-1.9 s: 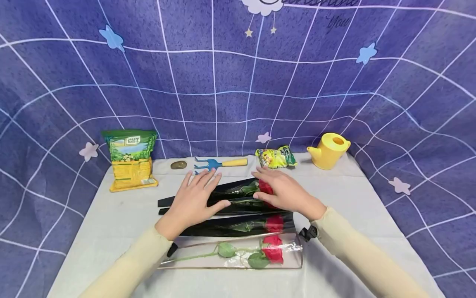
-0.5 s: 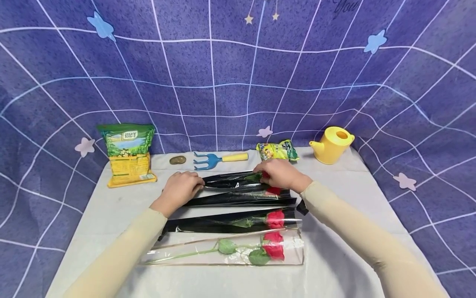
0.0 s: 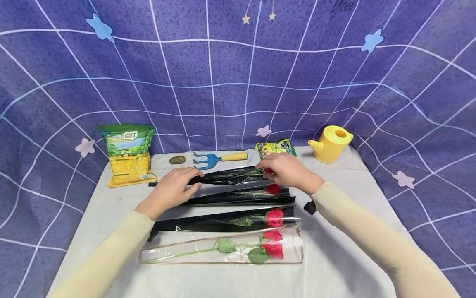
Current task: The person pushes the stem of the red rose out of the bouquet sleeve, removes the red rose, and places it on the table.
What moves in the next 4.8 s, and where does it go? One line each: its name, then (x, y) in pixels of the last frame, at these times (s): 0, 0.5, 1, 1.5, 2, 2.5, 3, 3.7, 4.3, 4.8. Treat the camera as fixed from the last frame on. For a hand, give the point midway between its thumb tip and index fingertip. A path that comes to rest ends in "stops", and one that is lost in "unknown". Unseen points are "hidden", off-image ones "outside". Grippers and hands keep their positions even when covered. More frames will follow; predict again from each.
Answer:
red rose with green stem: (247, 175) (251, 181) (252, 176) (253, 166) (254, 164) (257, 160) (259, 163) (271, 155) stops
black bouquet sleeve: (223, 177) (227, 186) (230, 188) (231, 180) (232, 181) (238, 181) (239, 184) (247, 178) stops
left hand: (198, 181) (201, 190) (214, 191) (216, 183) (220, 196) (228, 197) (228, 196) (232, 199) (227, 195) (231, 197)
right hand: (256, 172) (257, 177) (256, 173) (257, 164) (256, 164) (259, 165) (254, 170) (261, 168) (268, 161) (262, 166)

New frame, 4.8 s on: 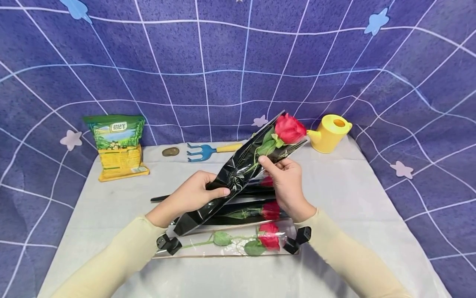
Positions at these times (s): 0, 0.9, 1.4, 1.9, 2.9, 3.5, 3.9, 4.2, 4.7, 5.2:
red rose with green stem: (265, 148) (263, 146) (267, 150) (270, 148) (274, 142) (273, 142) (274, 137) (281, 137) (291, 137) (288, 140)
black bouquet sleeve: (239, 173) (237, 169) (234, 170) (235, 170) (241, 158) (239, 166) (238, 170) (240, 167) (241, 156) (243, 156)
left hand: (225, 193) (215, 191) (218, 189) (218, 190) (222, 179) (221, 178) (224, 177) (224, 175) (212, 178) (224, 166)
right hand: (258, 159) (261, 148) (251, 161) (250, 162) (259, 148) (260, 146) (253, 156) (256, 156) (269, 147) (266, 149)

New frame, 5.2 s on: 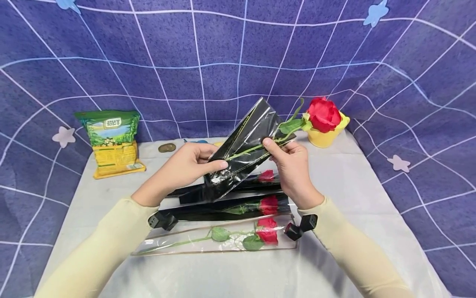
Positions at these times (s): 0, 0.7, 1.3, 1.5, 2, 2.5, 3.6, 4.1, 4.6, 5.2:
red rose with green stem: (286, 136) (292, 138) (308, 142) (304, 140) (310, 141) (360, 153) (354, 185) (347, 175) stops
black bouquet sleeve: (241, 152) (243, 151) (242, 166) (242, 166) (239, 171) (228, 175) (233, 180) (238, 180) (243, 166) (228, 155)
left hand: (221, 162) (218, 162) (207, 170) (213, 173) (212, 178) (195, 185) (208, 186) (212, 186) (204, 179) (162, 161)
right hand: (263, 145) (287, 143) (291, 140) (291, 140) (306, 133) (360, 145) (347, 179) (316, 150) (278, 146) (274, 143)

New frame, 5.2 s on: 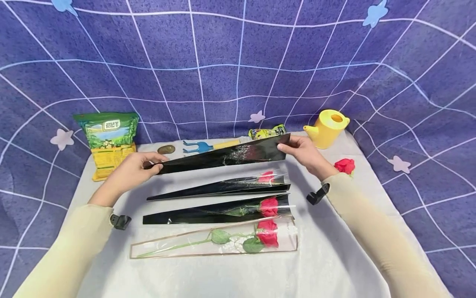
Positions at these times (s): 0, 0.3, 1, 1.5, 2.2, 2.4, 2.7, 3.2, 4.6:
black bouquet sleeve: (227, 156) (226, 159) (224, 168) stops
red rose in black sleeve: (234, 186) (234, 186) (234, 186) (234, 186) (234, 186) (234, 186) (233, 184) (232, 187) (219, 182)
left hand: (161, 163) (163, 163) (166, 171) (167, 175) (178, 172) (193, 179) (200, 188) (201, 195) (201, 184)
right hand: (273, 144) (269, 149) (268, 159) (269, 162) (265, 155) (254, 165) (248, 178) (249, 188) (258, 162)

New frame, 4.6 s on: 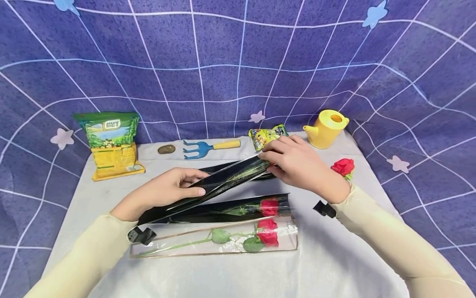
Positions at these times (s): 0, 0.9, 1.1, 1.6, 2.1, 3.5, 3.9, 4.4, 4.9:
red rose in black sleeve: (231, 177) (239, 161) (240, 158) (245, 165) (246, 165) stops
left hand: (201, 184) (205, 170) (205, 166) (214, 177) (212, 184) (210, 181) (200, 179) (206, 180) (205, 181)
right hand: (259, 162) (259, 161) (258, 160) (254, 151) (258, 148) (254, 149) (260, 145) (254, 156) (255, 155)

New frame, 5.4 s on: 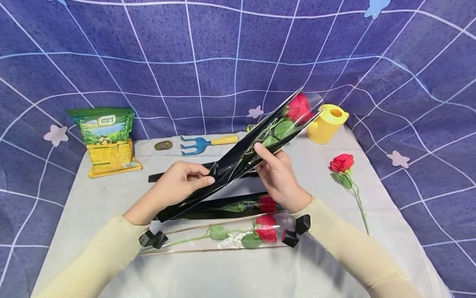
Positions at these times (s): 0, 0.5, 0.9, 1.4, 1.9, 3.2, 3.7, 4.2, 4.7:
red rose in black sleeve: (244, 155) (246, 156) (248, 156) (250, 157) (249, 155) (250, 154) (249, 155) (253, 153) (257, 153)
left hand: (209, 180) (207, 178) (213, 176) (206, 177) (199, 176) (205, 175) (206, 176) (216, 176) (211, 177)
right hand: (253, 143) (252, 145) (244, 151) (255, 143) (260, 145) (250, 148) (250, 148) (240, 151) (245, 150)

